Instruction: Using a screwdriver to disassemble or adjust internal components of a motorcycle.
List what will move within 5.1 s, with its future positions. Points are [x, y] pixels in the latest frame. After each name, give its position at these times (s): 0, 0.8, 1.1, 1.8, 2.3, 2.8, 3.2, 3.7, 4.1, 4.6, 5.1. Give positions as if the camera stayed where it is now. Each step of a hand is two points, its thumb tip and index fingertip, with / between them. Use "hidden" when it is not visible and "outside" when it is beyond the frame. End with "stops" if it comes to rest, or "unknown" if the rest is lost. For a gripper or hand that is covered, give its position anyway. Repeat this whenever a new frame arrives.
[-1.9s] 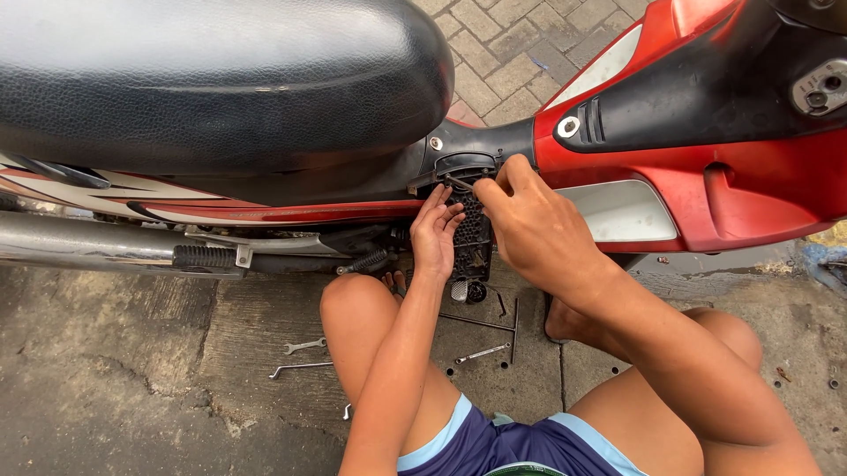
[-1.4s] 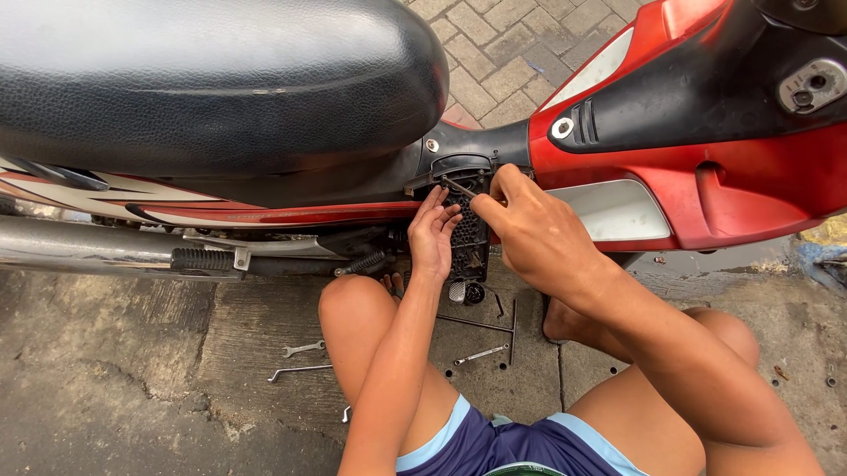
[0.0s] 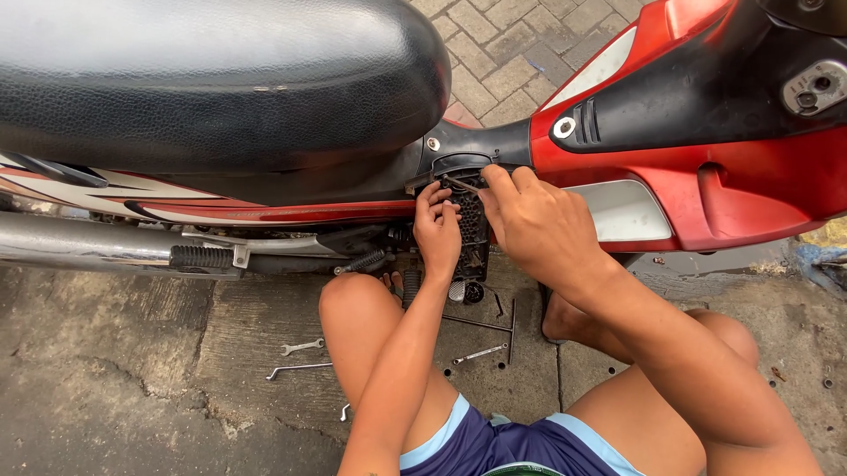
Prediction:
yellow-handled screwdriver: [475, 190] [480, 199] [483, 196] [475, 195] [475, 192] [478, 191] [482, 199] [482, 204] [490, 209] [477, 205] [484, 208]
right hand: [486, 193]/[493, 175] [484, 209]/[492, 193] [504, 211]/[486, 202] [494, 211]/[491, 196] [481, 227]/[483, 189] [498, 205]/[496, 203] [478, 224]/[485, 184] [501, 220]/[486, 218] [493, 220]/[504, 195] [495, 226]/[480, 214] [501, 227]/[492, 212]

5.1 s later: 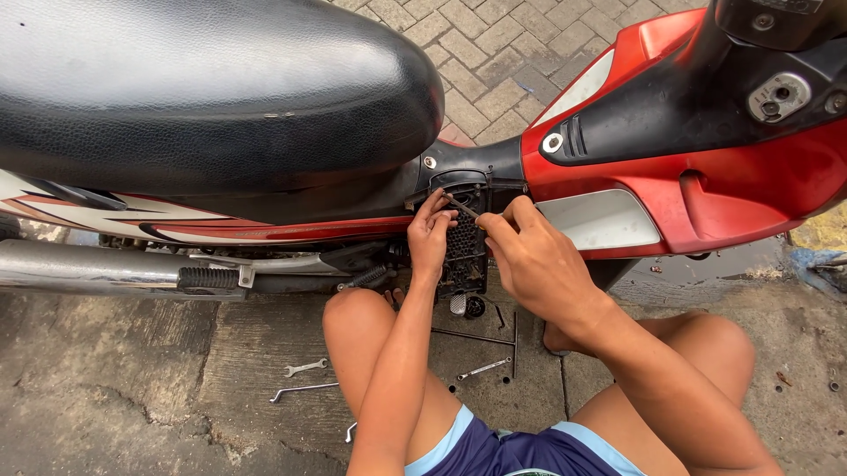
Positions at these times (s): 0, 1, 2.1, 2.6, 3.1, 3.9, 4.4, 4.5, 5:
yellow-handled screwdriver: [476, 217] [486, 219] [484, 219] [486, 221] [490, 222] [493, 225] [494, 227] stops
right hand: [494, 234]/[484, 221] [488, 231]/[492, 212] [495, 234]/[492, 221] [492, 233]/[494, 218] [495, 234]/[504, 217] [500, 239]/[498, 225] [501, 239]/[502, 225] [500, 240]/[503, 227] [507, 237]/[510, 221]

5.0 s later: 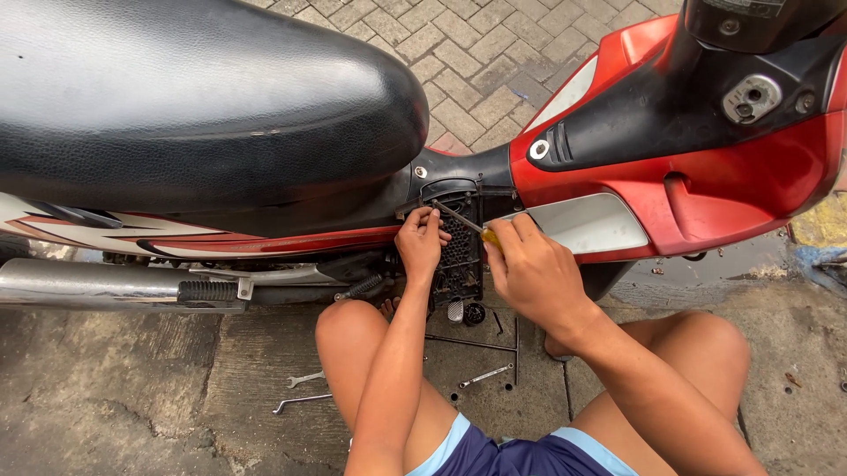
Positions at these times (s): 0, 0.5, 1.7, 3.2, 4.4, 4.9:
yellow-handled screwdriver: [483, 233] [482, 226] [530, 247] [508, 335] [510, 339] [546, 346]
left hand: [434, 214]/[434, 210] [434, 213]/[434, 210] [449, 236]/[451, 233] [488, 327]/[489, 331] [491, 336]/[493, 329] [478, 311]/[481, 309]
right hand: [491, 243]/[494, 228] [478, 236]/[493, 212] [545, 256]/[547, 244] [491, 322]/[488, 321] [493, 333]/[492, 336] [534, 314]/[533, 321]

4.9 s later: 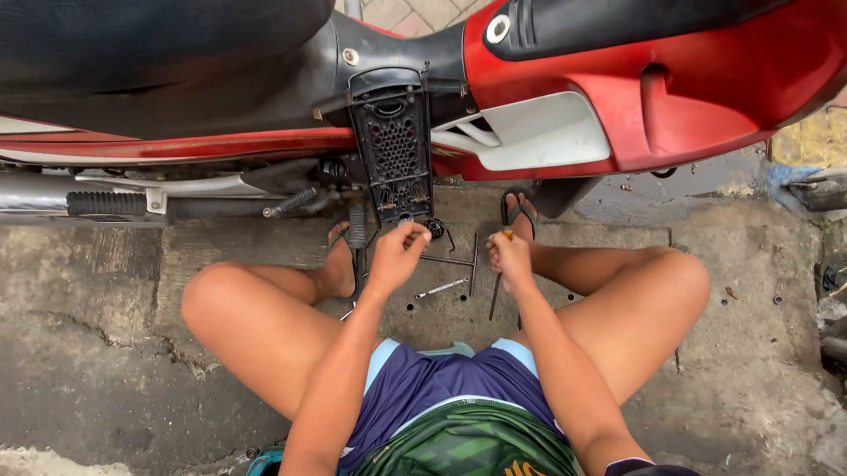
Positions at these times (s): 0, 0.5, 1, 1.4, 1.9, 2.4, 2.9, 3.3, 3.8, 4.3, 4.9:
yellow-handled screwdriver: [500, 271] [492, 271] [466, 252] [459, 242] [463, 239] [486, 226] [515, 246] [508, 242] [482, 204] [494, 174] [462, 187]
left hand: [426, 237]/[429, 235] [419, 234]/[424, 233] [409, 237]/[416, 234] [412, 232]/[417, 229] [410, 236]/[414, 233] [416, 230]/[420, 226] [474, 271]/[467, 252] [447, 230]/[448, 235] [397, 200]/[397, 193] [351, 162]/[367, 151] [412, 152]/[412, 131]
right hand: [490, 238]/[489, 246] [471, 253]/[475, 257] [449, 240]/[453, 244] [448, 236]/[448, 237] [452, 232]/[452, 232] [471, 206]/[471, 205] [540, 224]/[527, 222] [533, 246]/[519, 232] [505, 213]/[492, 196] [519, 188]/[510, 168] [468, 210]/[475, 185]

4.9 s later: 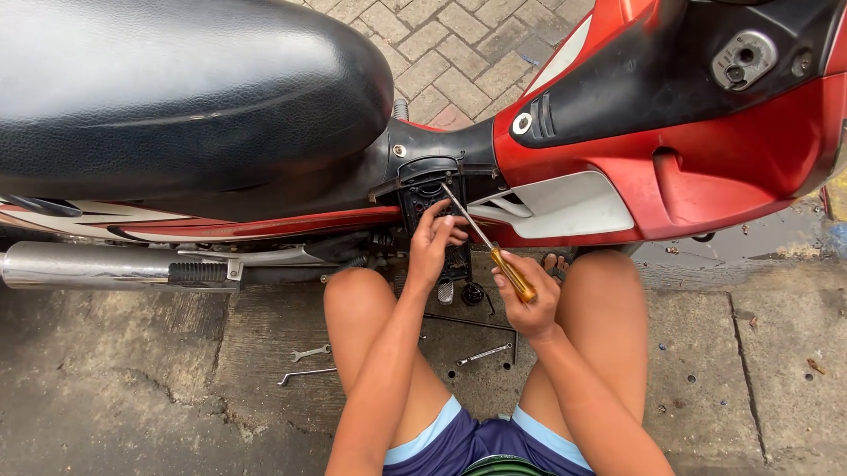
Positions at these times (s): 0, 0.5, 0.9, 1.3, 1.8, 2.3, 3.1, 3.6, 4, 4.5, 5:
yellow-handled screwdriver: [492, 250] [489, 248] [502, 245] [528, 256] [530, 244] [490, 251] [488, 250] [488, 250] [487, 249] [483, 253] [477, 231]
left hand: [447, 219]/[447, 202] [472, 228]/[464, 194] [470, 252]/[477, 223] [395, 233]/[412, 253] [424, 226]/[417, 216] [460, 244]/[457, 205] [462, 249]/[460, 207] [459, 245]/[460, 207] stops
right hand: [499, 271]/[505, 249] [491, 273]/[499, 251] [499, 268]/[511, 247] [535, 273]/[539, 256] [546, 265]/[545, 248] [491, 280]/[496, 261] [491, 275]/[495, 258] [492, 273]/[496, 256] [492, 273]/[494, 258] [485, 277]/[488, 261] [475, 240]/[481, 223]

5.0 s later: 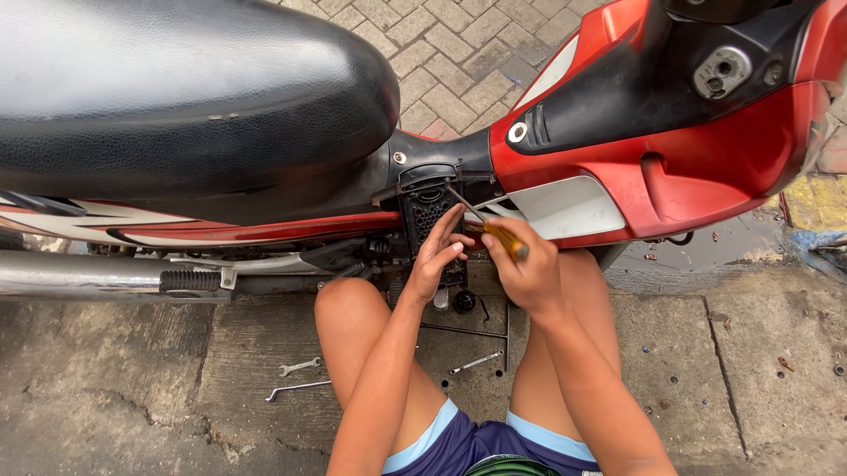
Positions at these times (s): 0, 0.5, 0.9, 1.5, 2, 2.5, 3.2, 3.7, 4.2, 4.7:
yellow-handled screwdriver: [486, 226] [487, 200] [487, 198] [481, 215] [485, 211] [474, 215] [470, 212] [479, 210] [479, 222] [482, 209]
left hand: [460, 244]/[458, 205] [455, 242]/[464, 211] [456, 242]/[467, 214] [427, 256]/[439, 231] [432, 251]/[442, 233] [447, 215]/[434, 183] [450, 243]/[445, 211] [453, 232]/[452, 202] [437, 220]/[430, 205] [420, 226]/[409, 205]
right hand: [484, 235]/[489, 219] [488, 204]/[493, 193] [486, 194]/[488, 195] [483, 234]/[495, 207] [481, 216]/[492, 207] [454, 235]/[483, 235] [461, 224]/[484, 222] [476, 219]/[499, 218] [485, 237]/[502, 234] [490, 221]/[504, 215]

